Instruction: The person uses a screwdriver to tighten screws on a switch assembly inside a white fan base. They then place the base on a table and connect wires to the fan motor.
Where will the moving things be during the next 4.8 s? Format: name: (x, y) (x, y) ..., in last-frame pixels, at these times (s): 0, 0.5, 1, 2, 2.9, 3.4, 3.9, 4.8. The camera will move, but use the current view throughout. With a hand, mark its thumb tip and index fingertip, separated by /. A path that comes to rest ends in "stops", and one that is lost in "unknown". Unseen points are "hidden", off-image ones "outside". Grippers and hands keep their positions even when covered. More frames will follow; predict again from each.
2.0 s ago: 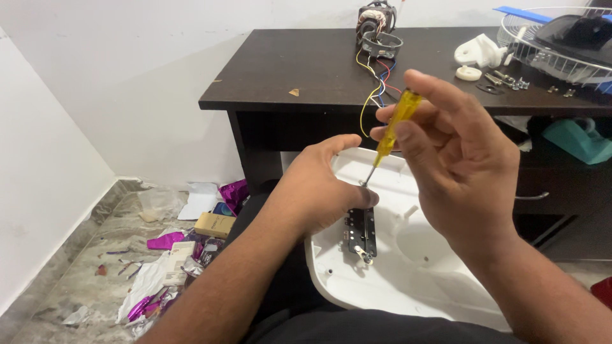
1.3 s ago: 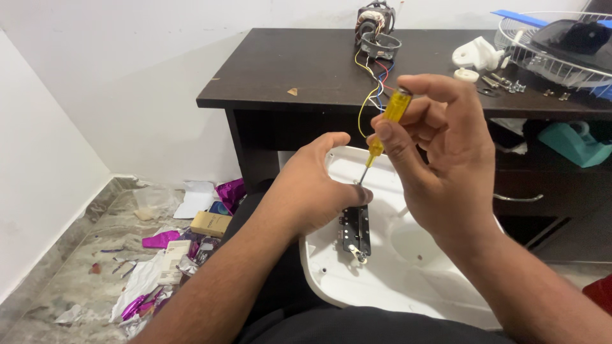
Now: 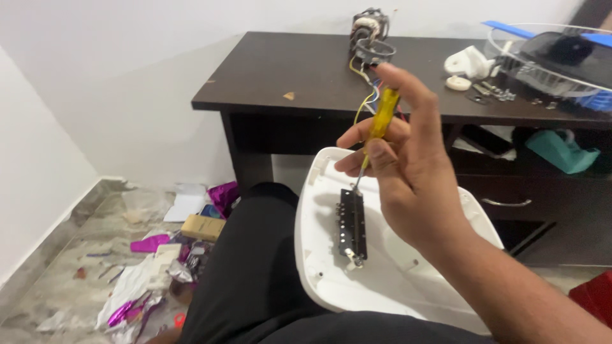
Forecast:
left hand: (203, 257)/(196, 265) (289, 131)/(286, 124) (405, 98)/(389, 90) (393, 108)/(392, 104) (406, 122)/(397, 102) (392, 122)/(388, 119) (397, 112)/(394, 94) (401, 117)/(399, 108)
right hand: (372, 140)/(383, 79) (369, 148)/(360, 133) (360, 144)/(353, 130) (361, 157)/(356, 154) (363, 157)/(353, 151) (374, 151)/(349, 151) (370, 156)/(355, 150) (370, 154)/(353, 148)

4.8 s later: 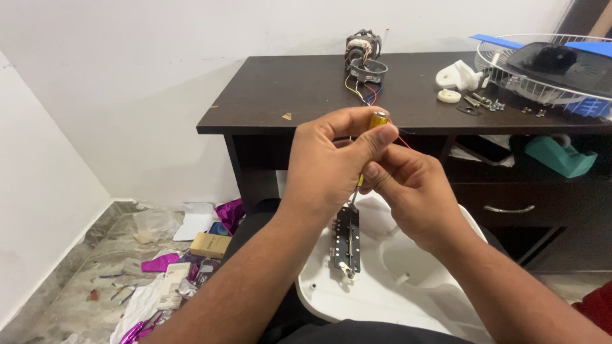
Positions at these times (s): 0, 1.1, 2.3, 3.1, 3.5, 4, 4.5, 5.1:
yellow-handled screwdriver: (367, 158) (418, 154) (432, 182) (443, 183) (455, 199) (498, 229) (503, 258) (491, 275)
white fan base with switch assembly: (394, 258) (416, 245) (411, 229) (414, 226) (435, 234) (433, 236) (434, 239) (419, 246)
left hand: (387, 130)/(386, 122) (352, 189)/(370, 159) (341, 199)/(368, 208) (370, 214)/(386, 224) (382, 223)/(389, 232) (378, 234)/(385, 240) (379, 235)/(382, 169) (372, 202)/(342, 148)
right hand: (363, 164)/(348, 159) (406, 169)/(397, 164) (423, 191)/(467, 129) (425, 183)/(468, 120) (480, 183)/(478, 145) (496, 203)/(528, 191) (490, 256)/(499, 257) (477, 277)/(479, 268)

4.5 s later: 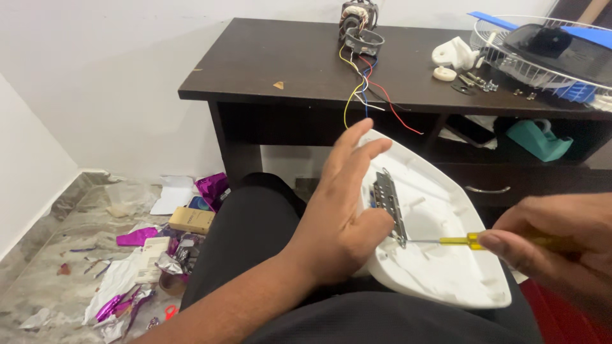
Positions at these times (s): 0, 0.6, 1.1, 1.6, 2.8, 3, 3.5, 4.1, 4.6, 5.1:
yellow-handled screwdriver: (492, 241) (484, 259) (477, 256) (477, 266) (470, 267) (475, 272) (480, 273) (479, 254) (488, 265) (484, 263)
white fan base with switch assembly: (430, 222) (414, 228) (415, 224) (417, 234) (420, 233) (422, 235) (428, 234) (434, 234) stops
left hand: (378, 215)/(384, 145) (371, 180)/(341, 121) (362, 187)/(374, 145) (368, 209)/(390, 179) (383, 207)/(391, 203) (389, 203)/(394, 207) (391, 194)/(382, 170) (395, 193)/(385, 173) (398, 186)/(380, 182) (401, 189)/(383, 181)
right hand: (480, 239)/(487, 240) (470, 260)/(471, 251) (457, 271)/(454, 251) (457, 281)/(466, 262) (470, 290)/(447, 263) (450, 277)/(454, 262) (479, 293)/(461, 269) (480, 281)/(458, 257) (480, 275)/(491, 266) (489, 275)/(477, 260)

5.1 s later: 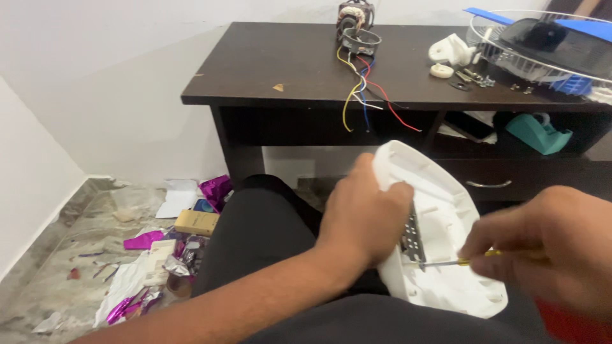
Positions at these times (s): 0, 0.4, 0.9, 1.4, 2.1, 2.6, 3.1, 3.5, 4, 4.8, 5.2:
yellow-handled screwdriver: (488, 256) (488, 267) (480, 280) (478, 285) (482, 286) (469, 272) (473, 275) (498, 155) (384, 135) (396, 122) (406, 119)
white fan base with switch assembly: (437, 231) (433, 225) (431, 227) (439, 228) (441, 231) (429, 218) (426, 208) (422, 210) (389, 217) (385, 223) (388, 226)
left hand: (401, 184)/(384, 177) (394, 189)/(380, 188) (396, 185)/(389, 192) (406, 193)/(397, 197) (416, 195)/(402, 197) (406, 182)/(395, 184) (402, 165)/(396, 168) (341, 129)/(361, 131) (314, 147)/(335, 142) (321, 148)/(323, 156) (329, 145)/(341, 126)
right hand: (493, 268)/(480, 253) (494, 280)/(489, 264) (476, 264)/(459, 265) (490, 313)/(456, 279) (484, 284)/(485, 285) (467, 264)/(464, 285) (486, 251)/(474, 281) (504, 155)/(500, 151) (356, 126)/(363, 131) (389, 118)/(384, 99) (406, 112)/(429, 79)

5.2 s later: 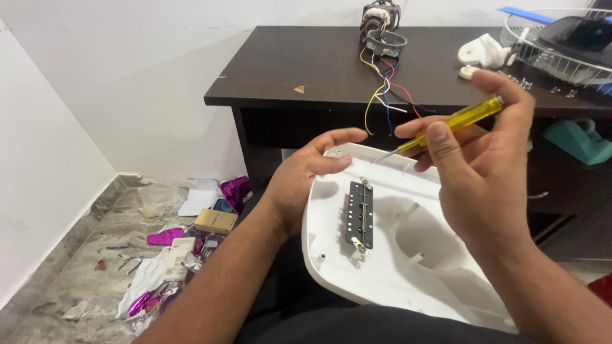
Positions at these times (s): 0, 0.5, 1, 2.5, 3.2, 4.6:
yellow-handled screwdriver: (438, 129) (425, 137) (417, 135) (483, 119) (430, 135) (425, 139)
left hand: (354, 153)/(367, 132) (344, 143)/(377, 163) (342, 143)/(374, 166) (345, 142)/(378, 171) (342, 144)/(377, 172) (350, 141)/(379, 168)
right hand: (438, 121)/(465, 87) (419, 135)/(440, 95) (418, 142)/(428, 82) (470, 113)/(517, 77) (414, 139)/(464, 81) (399, 156)/(442, 84)

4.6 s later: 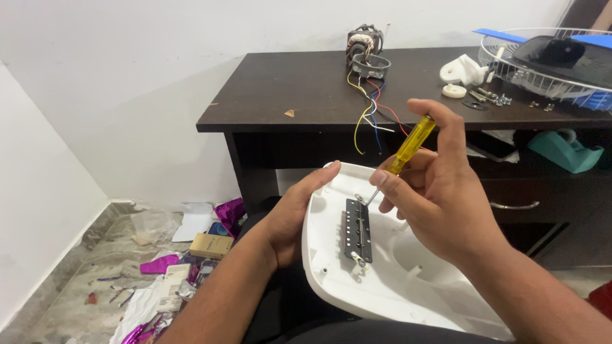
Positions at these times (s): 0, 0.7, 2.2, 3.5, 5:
left hand: (334, 163)/(364, 187) (333, 168)/(359, 200) (323, 183)/(338, 215) (323, 188)/(346, 207) (321, 191)/(351, 209)

